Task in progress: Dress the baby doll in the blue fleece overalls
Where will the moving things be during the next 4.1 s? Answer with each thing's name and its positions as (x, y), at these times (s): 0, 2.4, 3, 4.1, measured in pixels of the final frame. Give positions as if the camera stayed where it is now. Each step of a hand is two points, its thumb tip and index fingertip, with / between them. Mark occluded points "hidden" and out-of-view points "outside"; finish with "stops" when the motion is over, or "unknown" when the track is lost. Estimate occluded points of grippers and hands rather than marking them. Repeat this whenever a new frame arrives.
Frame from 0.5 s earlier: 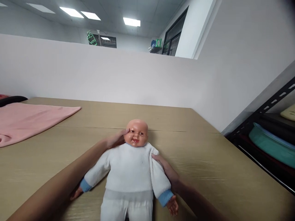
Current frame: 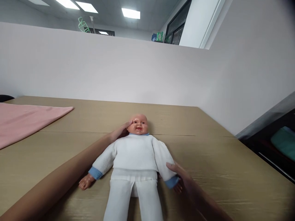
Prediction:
baby doll: (135, 160) (134, 146) stops
left hand: (134, 120)/(141, 126) outside unknown
right hand: (165, 162)/(160, 168) outside unknown

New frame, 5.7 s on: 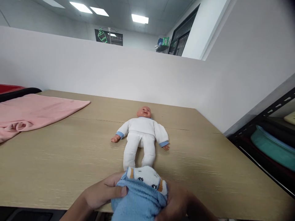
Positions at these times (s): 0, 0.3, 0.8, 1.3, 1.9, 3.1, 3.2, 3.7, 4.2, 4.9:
blue fleece overalls: (139, 198) (135, 198) (131, 195) (134, 191) (134, 183) (139, 174) (139, 170) (142, 174) (147, 173) (146, 173)
left hand: (127, 193)/(141, 184) outside/(141, 195) (122, 194)/(123, 185) (122, 187)/(128, 176) (123, 177)/(127, 164) (120, 164)/(123, 157) (120, 163)/(125, 155) (122, 148)/(126, 139) (148, 163)/(150, 160) (135, 175)/(147, 170)
right hand: outside/(134, 205) outside/(126, 183) (137, 186)/(131, 183) (133, 196)/(135, 171) (139, 186)/(134, 160) (137, 170)/(132, 160) (134, 172)/(136, 161) (148, 170)/(145, 157) (156, 166)/(151, 160) (162, 172)/(154, 167)

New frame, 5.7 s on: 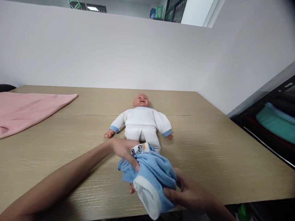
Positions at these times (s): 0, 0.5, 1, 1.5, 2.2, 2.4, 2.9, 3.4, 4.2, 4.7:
blue fleece overalls: (150, 175) (151, 165) (155, 170) (155, 179) (152, 177) (153, 180) (150, 171) (147, 163) (151, 156) (152, 157)
left hand: (137, 178)/(141, 170) (145, 165)/(145, 163) (158, 183)/(162, 173) (150, 173)/(150, 163) (151, 167)/(157, 158) (151, 177)/(157, 158) (151, 175)/(156, 165) (147, 166)/(148, 158) (137, 145)/(135, 146) (140, 153)/(136, 148)
right hand: (161, 192)/(151, 182) (168, 177)/(154, 166) (166, 168)/(161, 160) (167, 185)/(165, 177) (160, 184)/(162, 168) (160, 192)/(161, 172) (164, 172)/(167, 160) (167, 168)/(164, 157) (155, 134)/(153, 134) unknown

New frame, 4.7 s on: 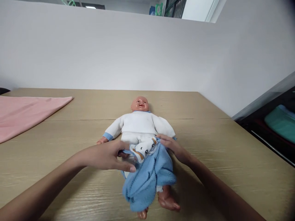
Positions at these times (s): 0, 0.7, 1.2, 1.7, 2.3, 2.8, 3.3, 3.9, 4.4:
blue fleece overalls: (148, 172) (136, 154) (139, 142) (140, 140) (139, 140) (140, 141) stops
left hand: (135, 169)/(131, 160) (128, 132)/(126, 130) (130, 123)/(130, 124) unknown

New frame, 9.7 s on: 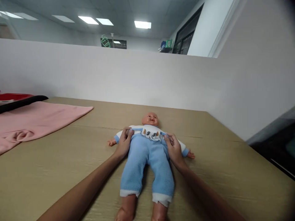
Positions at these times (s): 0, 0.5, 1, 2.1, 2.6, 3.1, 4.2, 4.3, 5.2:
baby doll: (149, 143) (149, 143) (149, 137) (148, 133) (148, 134) (149, 135) (147, 140) (147, 140) (149, 141)
blue fleece overalls: (148, 157) (149, 155) (148, 151) (143, 150) (144, 150) (149, 153) (148, 157) (148, 156) (151, 158)
left hand: (134, 128)/(135, 129) (133, 130)/(133, 131) (132, 132)/(132, 132) (132, 120)/(131, 122) (128, 116)/(125, 115) (147, 117)/(147, 115) (167, 133)/(166, 133) (169, 133)/(169, 134) (166, 129)/(166, 129)
right hand: (167, 133)/(166, 134) (135, 126)/(128, 126) (132, 123)/(125, 121) (137, 123)/(140, 124) (140, 119)/(141, 120) (148, 122)/(151, 125) (187, 143)/(187, 138) (184, 138)/(186, 133) (171, 133)/(171, 135)

